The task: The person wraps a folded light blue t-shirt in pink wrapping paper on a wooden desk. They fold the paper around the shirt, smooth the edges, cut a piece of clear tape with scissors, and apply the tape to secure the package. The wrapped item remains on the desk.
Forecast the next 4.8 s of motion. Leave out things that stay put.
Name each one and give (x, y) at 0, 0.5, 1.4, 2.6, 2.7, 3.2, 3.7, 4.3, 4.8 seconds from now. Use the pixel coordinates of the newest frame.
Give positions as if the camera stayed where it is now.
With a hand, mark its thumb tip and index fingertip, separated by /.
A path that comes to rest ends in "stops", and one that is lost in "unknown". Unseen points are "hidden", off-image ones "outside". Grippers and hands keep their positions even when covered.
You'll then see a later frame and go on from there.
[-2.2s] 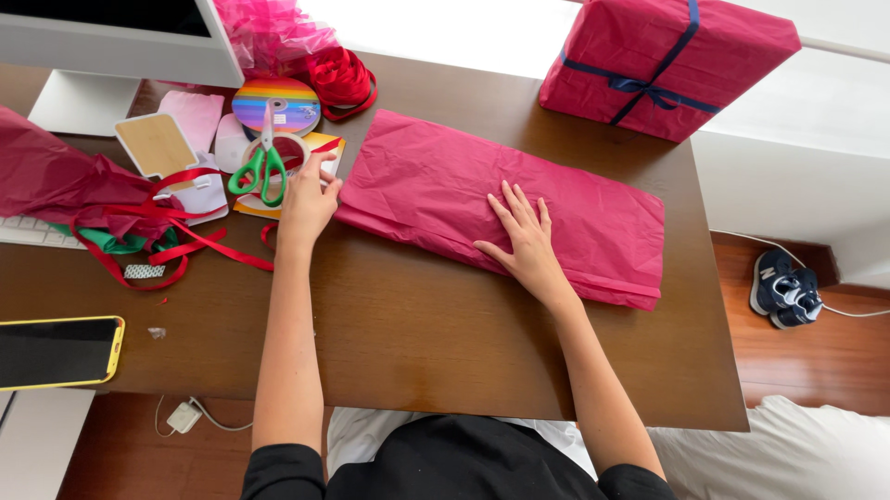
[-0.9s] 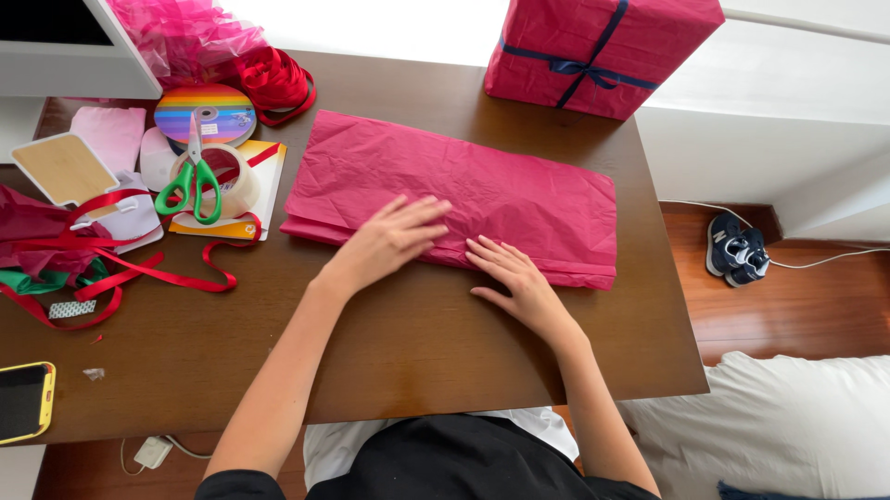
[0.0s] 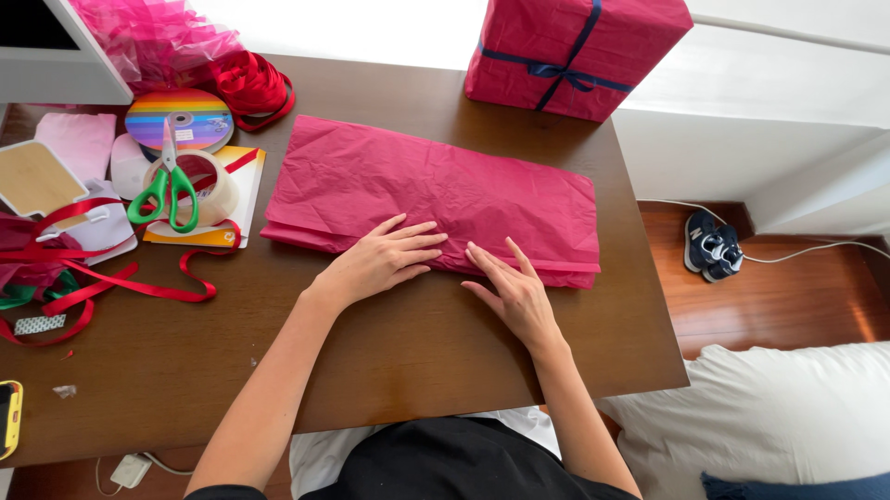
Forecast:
green-handled scissors: (167, 181) (167, 181) (164, 180) (453, 202) (449, 215) (429, 230) (462, 251) stops
roll of clear tape: (193, 187) (193, 187) (193, 187) (193, 187) (193, 187) (191, 187) (298, 175) (398, 213) (393, 200)
left hand: (426, 272)/(437, 253) (411, 238)/(419, 211) (200, 195)/(166, 170) (359, 208)/(360, 174) (312, 191)/(309, 158) (225, 205)/(214, 190) (300, 189)/(289, 174) (394, 242)/(390, 196) (397, 242)/(385, 193)
right hand: (468, 284)/(476, 242) (464, 289)/(486, 243) (359, 257)/(346, 219) (452, 216)/(457, 181) (454, 224)/(460, 194) (456, 230)/(458, 202) (414, 230)/(423, 182) (396, 239)/(400, 212) (409, 227)/(410, 219)

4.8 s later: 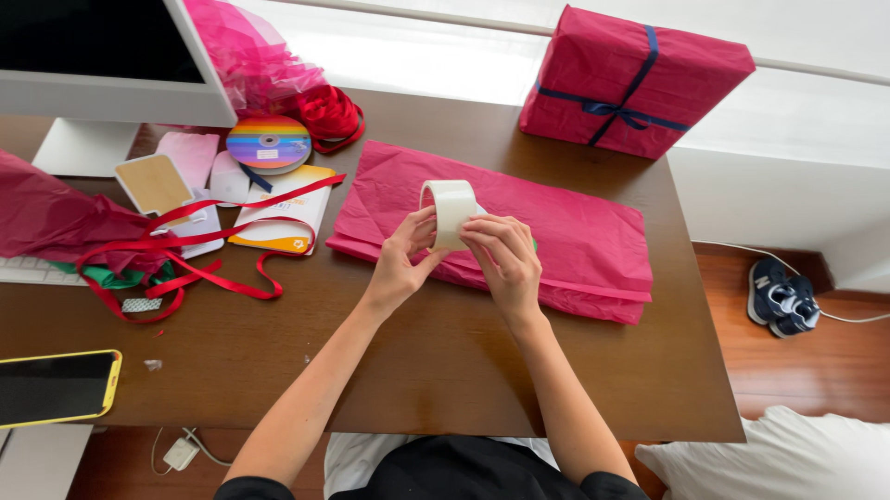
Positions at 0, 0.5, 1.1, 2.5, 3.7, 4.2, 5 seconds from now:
roll of clear tape: (449, 214) (446, 213) (452, 224) (459, 266) (464, 265) (463, 267) (452, 273)
left hand: (449, 253)/(443, 207) (452, 248)/(437, 201) (454, 247)/(456, 230) (467, 275)/(460, 221) (468, 277)/(461, 225) (469, 279)/(458, 221) (464, 260)/(459, 229)
right hand: (463, 239)/(465, 231) (467, 237)/(472, 228) (471, 239)/(474, 221) (485, 233)/(487, 227) (473, 235)/(475, 212) (474, 237)/(495, 199) (479, 236)/(505, 224)

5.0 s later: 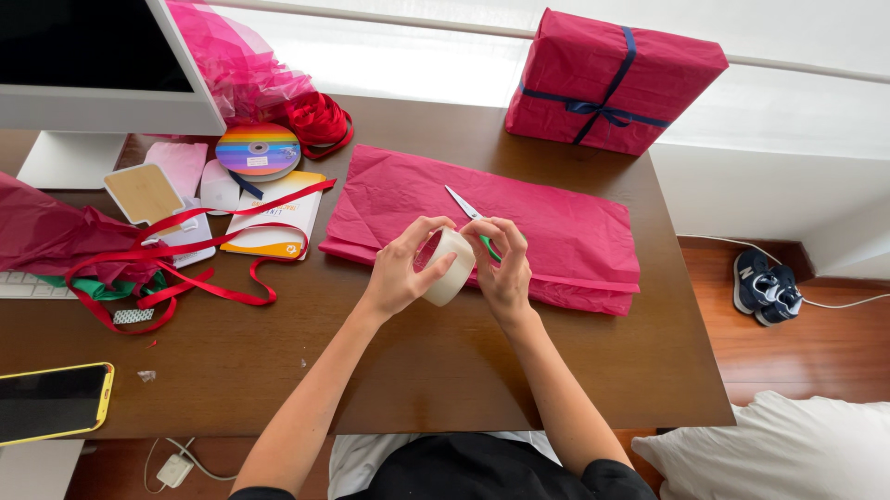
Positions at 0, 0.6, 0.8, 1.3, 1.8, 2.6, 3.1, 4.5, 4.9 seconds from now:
right hand: (468, 233)/(494, 220) (467, 236)/(487, 225) (467, 237)/(486, 226) (457, 231)/(481, 199) (460, 236)/(460, 226) (458, 237)/(458, 222) (459, 238)/(460, 231) stops

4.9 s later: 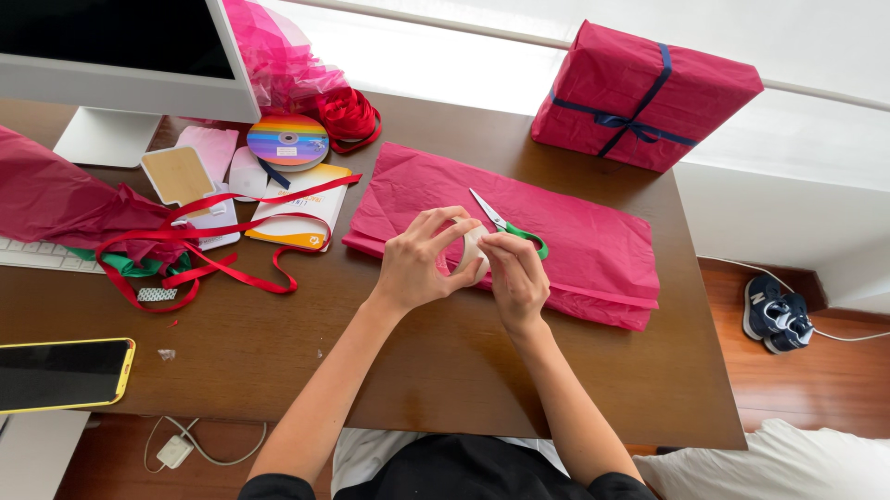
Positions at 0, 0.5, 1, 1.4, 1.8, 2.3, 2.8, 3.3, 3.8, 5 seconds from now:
roll of clear tape: (467, 256) (460, 266) (456, 265) (454, 265) (454, 272) (461, 294) (462, 284) (460, 285) (452, 293) (444, 318)
left hand: (480, 260)/(474, 224) (468, 259)/(473, 226) (466, 264)/(471, 227) (467, 264)/(467, 228) (467, 260)/(469, 229) (465, 272)/(463, 255) (468, 289)/(481, 256) (473, 281)/(469, 255) (463, 264)/(463, 256) (441, 297)/(432, 280)
right hand: (482, 242)/(486, 237) (481, 242)/(486, 238) (480, 239)/(483, 231) (475, 245)/(476, 237) (479, 242)/(483, 236) (471, 249)/(473, 242) (488, 240)/(489, 233) (479, 248)/(481, 239) (469, 251)/(469, 243) (446, 284)/(442, 276)

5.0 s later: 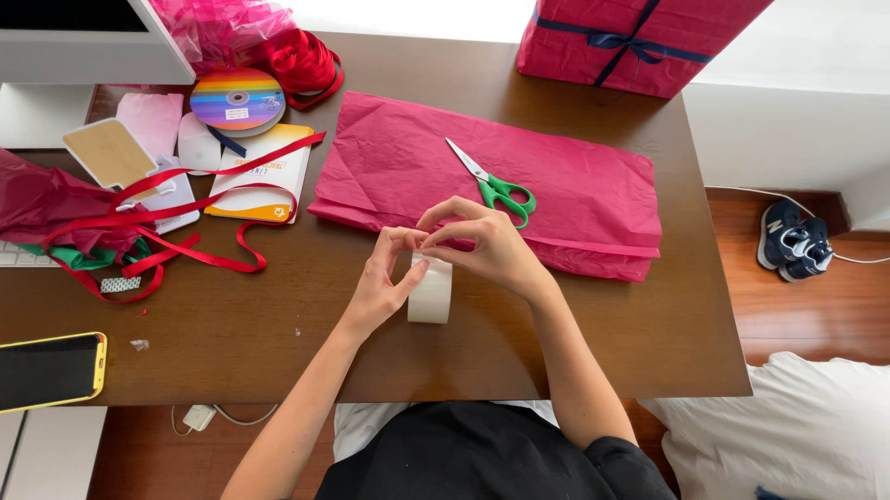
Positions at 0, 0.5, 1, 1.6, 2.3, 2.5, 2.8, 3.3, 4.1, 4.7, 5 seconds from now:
green-handled scissors: (494, 187) (494, 187) (494, 187) (487, 189) (521, 221) (532, 253) (520, 263) (516, 265) (518, 264) (524, 257) (522, 256)
roll of clear tape: (430, 289) (433, 281) (430, 278) (411, 244) (415, 262) (418, 263) (425, 273) (430, 281) stops
left hand: (427, 265)/(415, 247) (430, 266)/(421, 252) (430, 266)/(440, 241) (413, 226)/(418, 209) (423, 230)/(438, 216) (423, 229)/(439, 217) (432, 242)/(446, 228) (438, 249)/(454, 237) (435, 251)/(454, 237) (435, 253)/(455, 231) (436, 252)/(457, 226)
right hand: (428, 254)/(423, 245) (431, 241)/(430, 233) (457, 207)/(447, 190) (504, 207)/(507, 183) (517, 252)/(514, 224) (538, 285)/(533, 250) (531, 303)/(523, 258) (523, 300)/(514, 261) (529, 293)/(521, 257) (534, 289)/(528, 254) (537, 304)/(521, 246)

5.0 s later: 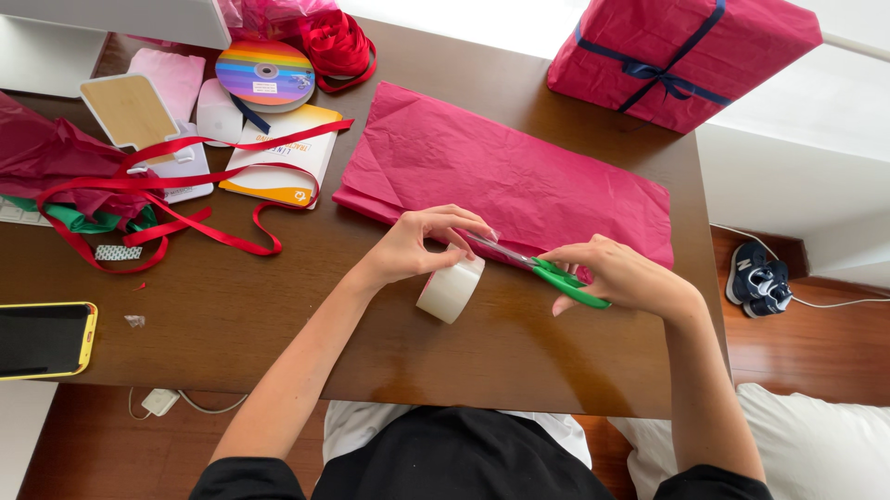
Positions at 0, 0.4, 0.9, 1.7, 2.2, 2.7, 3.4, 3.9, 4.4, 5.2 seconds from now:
green-handled scissors: (545, 271) (545, 286) (510, 297) (417, 289) (394, 281) (394, 281) (394, 281) (394, 281) (394, 281) (266, 267)
roll of clear tape: (451, 287) (444, 287) (307, 231) (244, 153) (252, 156) stops
cut strip of clear tape: (489, 235) (483, 222) hidden hidden (438, 158) (487, 184) (486, 173) (467, 186) (523, 127) (570, 167)
left hand: (461, 258)/(486, 234) (452, 262)/(478, 220) (318, 195)/(323, 165) (295, 145)/(330, 100) (405, 179)/(399, 90) (444, 208)/(456, 135) (421, 170)/(424, 116) (454, 192)/(455, 175) (448, 185)/(453, 155) (357, 251)/(368, 222)
right hand: (556, 320)/(541, 260) (553, 342)/(530, 267) (522, 313)/(519, 282) (434, 302)/(430, 270) (448, 234)/(447, 213) (494, 192)/(498, 177) (502, 183)/(508, 178) (482, 197)/(483, 183) (505, 185)/(532, 139) (516, 239)/(580, 179)

